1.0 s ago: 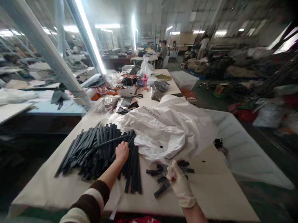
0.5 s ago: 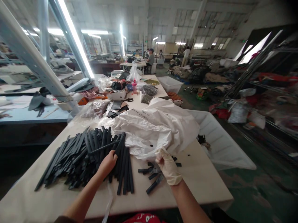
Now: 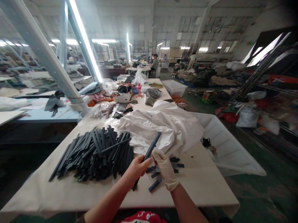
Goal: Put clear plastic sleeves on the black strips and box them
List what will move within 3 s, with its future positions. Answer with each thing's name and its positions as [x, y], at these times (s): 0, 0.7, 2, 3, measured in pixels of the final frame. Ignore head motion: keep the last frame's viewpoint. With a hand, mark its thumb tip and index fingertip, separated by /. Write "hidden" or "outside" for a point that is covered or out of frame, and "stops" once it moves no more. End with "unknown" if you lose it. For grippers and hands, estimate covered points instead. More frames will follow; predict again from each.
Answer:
black strip: [147, 157] [151, 162] [167, 167] hidden
left hand: [150, 159]/[147, 165] [145, 172]/[142, 176] [160, 165]/[159, 165] [121, 145]/[122, 144]
right hand: [154, 152]/[153, 158] [171, 146]/[170, 150] [173, 168]/[170, 171] [149, 149]/[148, 154]

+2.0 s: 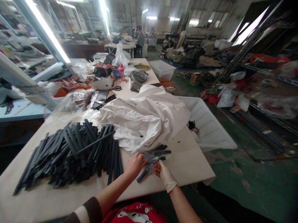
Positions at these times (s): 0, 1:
left hand: [146, 160]/[145, 160] [98, 145]/[101, 143]
right hand: [160, 159]/[157, 163] [129, 149]/[130, 155]

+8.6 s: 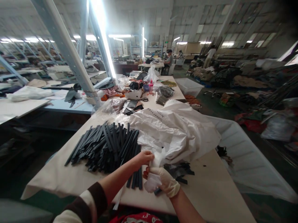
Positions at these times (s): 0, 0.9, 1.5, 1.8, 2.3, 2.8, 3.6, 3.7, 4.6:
bunch of clear plastic sleeves: [152, 181] [158, 166] [164, 173] [165, 173] [160, 176] [168, 167] [165, 173] [162, 177] hidden
black strip: hidden hidden hidden hidden hidden hidden [142, 160] [152, 168] [155, 172]
black strip: hidden hidden hidden hidden hidden hidden [140, 161] [150, 169] [151, 166]
clear plastic sleeve: [151, 164] [149, 146] [150, 145] [158, 147] [154, 154] hidden hidden hidden hidden
left hand: [155, 155]/[154, 160] [145, 135]/[142, 138] [137, 120]/[133, 125] [148, 138]/[147, 139] [145, 149]/[147, 149] [130, 141]/[129, 140] [140, 155]/[143, 158] [149, 157]/[151, 162] [157, 170]/[156, 170]

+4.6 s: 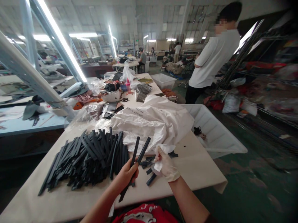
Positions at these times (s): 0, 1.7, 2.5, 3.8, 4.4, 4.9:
bunch of clear plastic sleeves: hidden hidden hidden [185, 173] [192, 174] [182, 179]
black strip: [137, 165] [160, 171] hidden hidden hidden hidden
black strip: [133, 161] [158, 170] [169, 153] [171, 169] [173, 176] [174, 164]
clear plastic sleeve: hidden hidden hidden hidden [192, 162] [179, 160]
left hand: [138, 163]/[139, 164] [155, 179]/[153, 183] [172, 159]/[170, 162] [169, 175]/[167, 182] [172, 180]/[170, 187] [165, 171]/[164, 173]

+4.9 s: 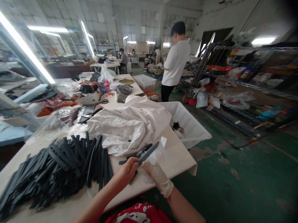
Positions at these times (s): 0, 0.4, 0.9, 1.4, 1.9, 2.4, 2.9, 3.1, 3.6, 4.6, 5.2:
bunch of clear plastic sleeves: [150, 170] [152, 166] [153, 165] [147, 162] [142, 156] [147, 153] [152, 161] [153, 168] [152, 162] [139, 162] [134, 162]
black strip: hidden hidden hidden [93, 152] [90, 148] [131, 158] [148, 149] [153, 153] [141, 150] hidden hidden
clear plastic sleeve: [149, 153] [146, 158] [143, 153] hidden hidden hidden hidden hidden hidden hidden hidden
clear plastic sleeve: hidden hidden hidden hidden hidden [146, 144] [151, 146] [151, 156] [141, 151] hidden hidden
left hand: [136, 166]/[137, 168] [139, 164]/[137, 170] [139, 152]/[139, 154] [118, 156]/[118, 156] [94, 152]/[96, 152] [134, 160]/[135, 168] [139, 163]/[139, 165] [142, 166]/[141, 172] [135, 154]/[135, 156] [131, 162]/[136, 156] [130, 160]/[131, 163]
right hand: [148, 157]/[145, 156] [151, 152]/[145, 153] [154, 152]/[150, 154] [144, 155]/[146, 162] [143, 145]/[144, 152] [146, 143]/[147, 150] [150, 153]/[151, 162] [153, 152]/[151, 155] [152, 148]/[149, 151] [139, 150]/[136, 151] [133, 153]/[131, 153]

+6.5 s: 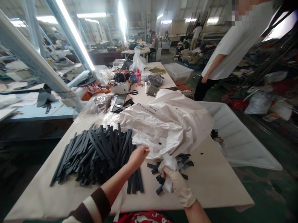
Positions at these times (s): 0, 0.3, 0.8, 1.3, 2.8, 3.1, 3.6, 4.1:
bunch of clear plastic sleeves: [169, 172] [178, 171] [202, 192] [222, 210] [207, 182] [206, 184] [192, 198] [192, 189]
black strip: hidden [126, 142] [170, 168] [189, 177] [174, 156] stops
clear plastic sleeve: [157, 155] [167, 157] [191, 160] [198, 167] [173, 155] stops
clear plastic sleeve: hidden hidden hidden hidden hidden [201, 181] [169, 169] [182, 168]
left hand: [146, 152]/[146, 150] [128, 146]/[128, 144] [171, 185]/[169, 190] [192, 204]/[189, 201] [197, 169]/[193, 176] [192, 190]/[191, 191] [150, 169]/[151, 170] [142, 165]/[145, 163]
right hand: [163, 166]/[163, 167] [176, 162]/[178, 168] [209, 171]/[203, 174] [203, 194]/[201, 198] [211, 171]/[202, 168] [210, 176]/[199, 174] [185, 183]/[186, 189] [200, 170]/[195, 173]

